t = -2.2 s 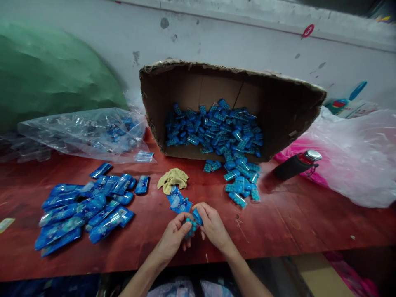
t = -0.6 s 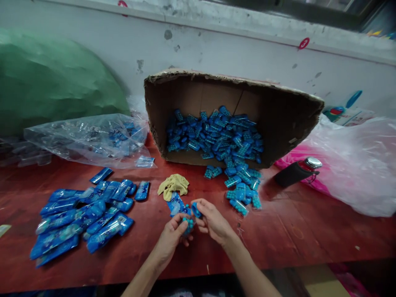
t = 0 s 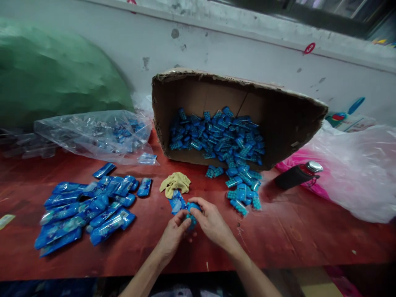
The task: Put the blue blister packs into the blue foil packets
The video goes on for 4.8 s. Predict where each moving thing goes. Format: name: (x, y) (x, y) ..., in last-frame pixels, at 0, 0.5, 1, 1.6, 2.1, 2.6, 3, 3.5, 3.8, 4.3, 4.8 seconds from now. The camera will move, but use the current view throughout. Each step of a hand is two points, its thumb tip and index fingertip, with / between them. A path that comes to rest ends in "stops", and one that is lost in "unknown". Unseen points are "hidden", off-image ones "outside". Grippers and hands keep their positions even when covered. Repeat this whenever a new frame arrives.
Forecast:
blue blister pack: (191, 221) (183, 224) (178, 221) (185, 221) (184, 222) (179, 224) (177, 224) (174, 245) (166, 253) (171, 255) (201, 218)
small blue plastic cap: (194, 207) (201, 204) (200, 193) (200, 192) (189, 212) (183, 214) (181, 215) (176, 228) (171, 232) (176, 234) (205, 206)
left hand: (192, 219)/(193, 215) (182, 220)/(186, 218) (179, 219)/(181, 217) (184, 219)/(186, 215) (184, 220)/(186, 218) (180, 221)/(180, 209) (179, 218)/(179, 207) (178, 232)/(183, 218) (173, 233)/(178, 219) (176, 231)/(178, 230) (183, 214)/(185, 207)
right hand: (193, 209)/(186, 203) (201, 206)/(200, 199) (189, 205)/(184, 206) (200, 194)/(201, 188) (188, 219)/(187, 209) (187, 219)/(181, 207) (176, 232)/(179, 205) (172, 258)/(175, 218) (164, 275)/(167, 228) (168, 267)/(169, 228) (202, 209)/(200, 201)

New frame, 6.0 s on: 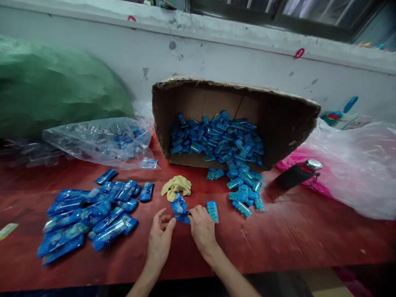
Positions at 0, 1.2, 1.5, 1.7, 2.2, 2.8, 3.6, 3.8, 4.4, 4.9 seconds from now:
blue blister pack: (213, 212) (213, 212) (213, 212) (213, 212) (207, 210) (191, 208) (194, 223) (194, 226) (189, 232) (190, 240)
blue foil packet: (183, 216) (187, 226) (185, 229) (185, 226) (184, 229) (182, 221) (177, 222) (180, 224) (178, 221) (186, 227)
left hand: (174, 217)/(167, 209) (184, 215)/(183, 221) (182, 217)/(181, 225) (184, 217)/(184, 223) (180, 221)/(177, 231) (175, 216)/(175, 225) (171, 215)/(173, 225) (174, 217)/(176, 225) (179, 218)/(181, 219) (184, 227)/(192, 221)
right hand: (191, 215)/(189, 217) (189, 217)/(190, 224) (187, 220)/(190, 229) (188, 217)/(190, 228) (205, 210)/(207, 204) (197, 209)/(197, 198) (195, 227)/(193, 215) (194, 230)/(191, 217) (189, 236)/(186, 215) (191, 257)/(187, 211)

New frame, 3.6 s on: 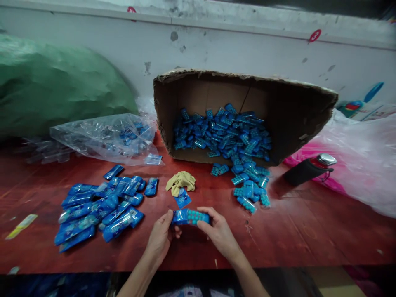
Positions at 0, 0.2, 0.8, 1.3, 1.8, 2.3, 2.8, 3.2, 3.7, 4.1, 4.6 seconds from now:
blue blister pack: (197, 218) (197, 221) (192, 227) (193, 235) (195, 232) (142, 207) hidden hidden hidden hidden hidden
blue foil packet: (180, 217) (183, 219) (181, 216) (188, 222) (190, 222) (138, 203) hidden hidden hidden hidden hidden
blue foil packet: (183, 199) (183, 199) (183, 199) (183, 199) (183, 199) (183, 199) (183, 199) (183, 199) (182, 200) (185, 204) (189, 217)
left hand: (174, 210)/(177, 219) (177, 211)/(179, 220) (183, 213)/(184, 214) (187, 221)/(195, 216) (193, 219)/(196, 218) (135, 207)/(148, 202) (171, 209)/(171, 207) (183, 180)/(183, 175) (179, 175)/(180, 177) (185, 199)/(181, 191) (189, 212)/(189, 215)
right hand: (198, 222)/(196, 210) (197, 225)/(195, 212) (193, 230)/(190, 210) (195, 251)/(190, 206) (196, 238)/(190, 211) (195, 219)/(191, 205) (186, 200)/(184, 198) (187, 187)/(187, 180) (187, 200)/(187, 198) (194, 207)/(192, 208) (191, 213)/(192, 217)

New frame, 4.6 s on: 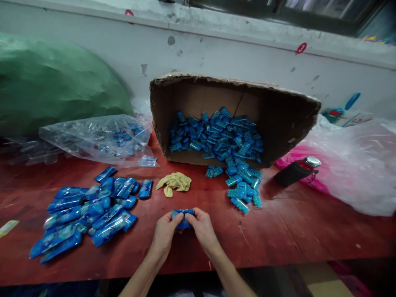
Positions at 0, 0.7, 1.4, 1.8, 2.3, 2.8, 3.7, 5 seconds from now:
blue blister pack: (239, 205) (239, 205) (210, 200) (202, 214) (197, 218) (195, 224) (188, 224) (192, 229)
left hand: (183, 214)/(183, 217) (188, 211)/(185, 218) (177, 219)/(176, 228) (173, 214)/(174, 223) (175, 214)/(175, 223) (173, 211)/(175, 219) (181, 212)/(179, 214) (188, 222)/(191, 222)
right hand: (185, 215)/(187, 219) (189, 210)/(186, 219) (214, 202)/(214, 201) (209, 210)/(207, 209) (205, 216)/(203, 214) (202, 218)/(200, 219) (191, 228)/(188, 225) (194, 230)/(191, 220)

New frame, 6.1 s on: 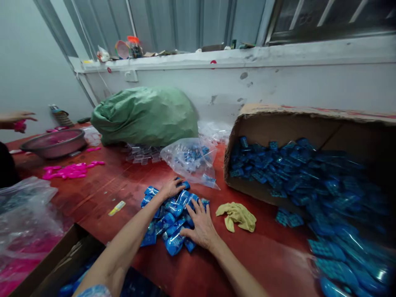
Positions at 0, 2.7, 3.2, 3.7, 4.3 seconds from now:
stack of flat blue foil packets: (209, 180) (209, 180) (204, 180) (202, 181) (220, 186)
right hand: (180, 234)/(186, 204) (217, 193)/(212, 190) (209, 179)/(210, 178) (207, 182)/(206, 179) (222, 185)/(221, 185)

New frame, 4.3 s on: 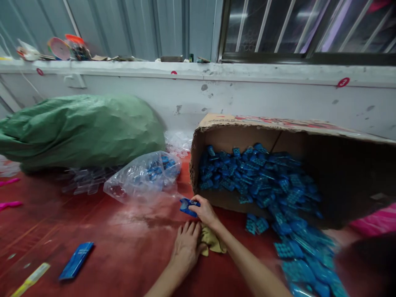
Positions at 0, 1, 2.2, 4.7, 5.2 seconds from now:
crumpled yellow cloth: (210, 239) (194, 231) (178, 209) stops
stack of flat blue foil packets: (189, 207) (204, 212) (198, 231) (209, 243) (209, 243)
left hand: (202, 244)/(202, 227) (207, 238)/(199, 223) (193, 232)/(190, 217) (222, 273)/(220, 282) (229, 278)/(225, 286)
right hand: (191, 205)/(190, 205) (205, 210)/(204, 206) (201, 233)/(202, 226) (233, 269)/(224, 269) (238, 274)/(230, 274)

